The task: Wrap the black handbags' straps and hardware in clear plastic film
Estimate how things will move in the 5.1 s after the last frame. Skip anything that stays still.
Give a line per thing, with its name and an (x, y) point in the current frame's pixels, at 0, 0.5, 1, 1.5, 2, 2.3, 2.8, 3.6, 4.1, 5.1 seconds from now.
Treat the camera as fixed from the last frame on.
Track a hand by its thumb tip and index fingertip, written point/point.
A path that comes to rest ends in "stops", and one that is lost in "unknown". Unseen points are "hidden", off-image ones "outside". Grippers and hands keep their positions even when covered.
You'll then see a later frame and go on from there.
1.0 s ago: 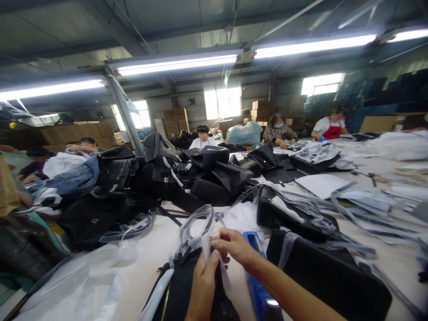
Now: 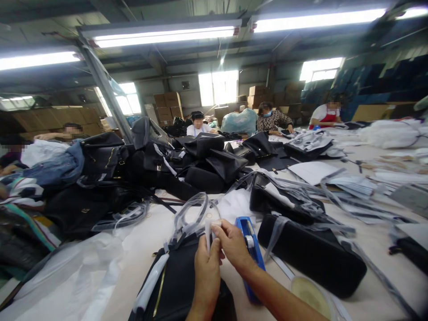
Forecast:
black handbag with film-wrapped straps: (184, 281) (184, 280) (186, 279) (194, 275) (193, 284) (192, 286) (188, 287) (185, 278) (183, 266) (182, 293)
white foam wrapping piece: (211, 236) (215, 237) (219, 236) (225, 248) (213, 254) (214, 255) (214, 255) (218, 247) (212, 247) (209, 253)
piece of clear tape: hidden hidden hidden hidden hidden hidden (264, 288) (222, 238) hidden hidden
left hand: (218, 237)/(218, 235) (217, 237)/(222, 239) (221, 246)/(226, 239) (229, 249)/(227, 238) (221, 250)/(221, 255) (222, 251)/(221, 256) (221, 251)/(221, 255) (225, 246)/(227, 250) (216, 240)/(221, 242) (210, 254)/(215, 249)

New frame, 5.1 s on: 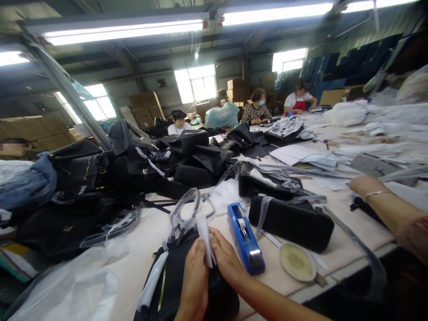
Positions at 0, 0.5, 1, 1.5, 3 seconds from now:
black handbag with film-wrapped straps: (184, 278) (184, 277) (188, 276) (191, 272) (183, 272)
piece of clear tape: hidden hidden hidden (257, 260) (207, 227)
right hand: (213, 235)/(206, 230) (213, 264)/(208, 236) (252, 244)/(254, 250) (257, 262)/(259, 266) (214, 240)/(204, 224)

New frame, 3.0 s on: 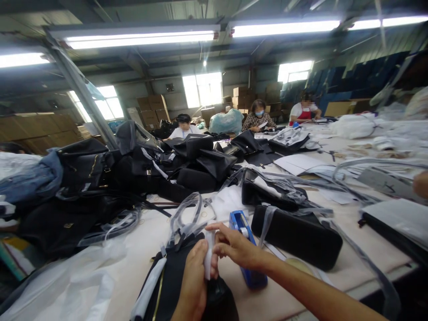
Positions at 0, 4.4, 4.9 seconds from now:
black handbag with film-wrapped straps: (184, 281) (287, 183) (287, 183)
black handbag with gold zipper: (194, 146) (167, 131) (165, 283)
right hand: (216, 248)/(207, 231) (186, 129)/(180, 122) (197, 294)/(193, 259)

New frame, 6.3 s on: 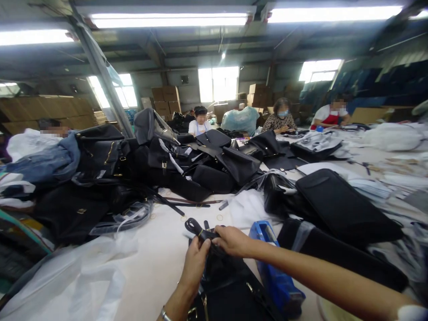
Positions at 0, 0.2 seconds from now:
right hand: (215, 240)/(217, 238) (218, 230)/(222, 239)

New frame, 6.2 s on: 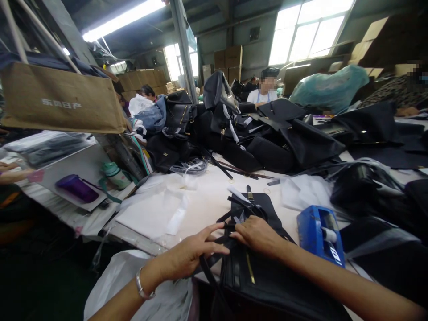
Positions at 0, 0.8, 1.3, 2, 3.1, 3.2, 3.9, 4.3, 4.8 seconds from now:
black handbag with gold zipper: (264, 263) (255, 255) (253, 247) (251, 243) (248, 239) (249, 240) (251, 242) (244, 219) (244, 219)
clear plastic film sleeve: hidden hidden (164, 247) (164, 247) (158, 245) (159, 245) (165, 241) (163, 234) (168, 234)
left hand: (214, 256)/(231, 250) (194, 250)/(195, 251) (150, 234)/(145, 232) (152, 234)/(149, 236) (145, 234)/(143, 242) (146, 234)/(145, 240) (158, 225)/(156, 230) stops
right hand: (234, 236)/(241, 237) (228, 226)/(233, 226) (223, 223)/(225, 226) (207, 227)/(217, 232) (173, 236)/(181, 234) (177, 237)/(183, 235) (183, 239)/(185, 237) (161, 222)/(153, 218) (163, 218)/(164, 216)

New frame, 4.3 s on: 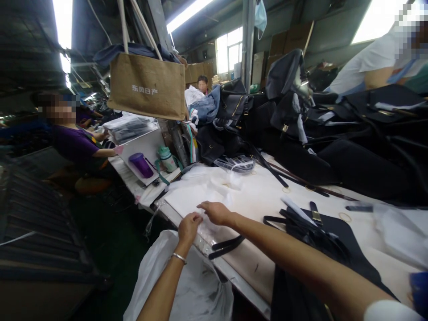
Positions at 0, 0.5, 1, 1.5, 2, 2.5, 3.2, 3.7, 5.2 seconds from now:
clear plastic film sleeve: (206, 227) (209, 228) (210, 228) (209, 229) (215, 229) (214, 225) (208, 228) (215, 219) (218, 204)
left hand: (202, 217)/(200, 221) (200, 217)/(200, 219) (200, 232)/(199, 223) (200, 232)/(198, 222) (201, 230)/(198, 221) (205, 225)/(200, 212) (201, 232)/(193, 212) (202, 232)/(193, 211) (211, 200)/(209, 207)
right hand: (207, 215)/(199, 209) (207, 211)/(207, 209) (208, 210)/(206, 208) (204, 211)/(203, 210) (204, 215)/(208, 213) unknown

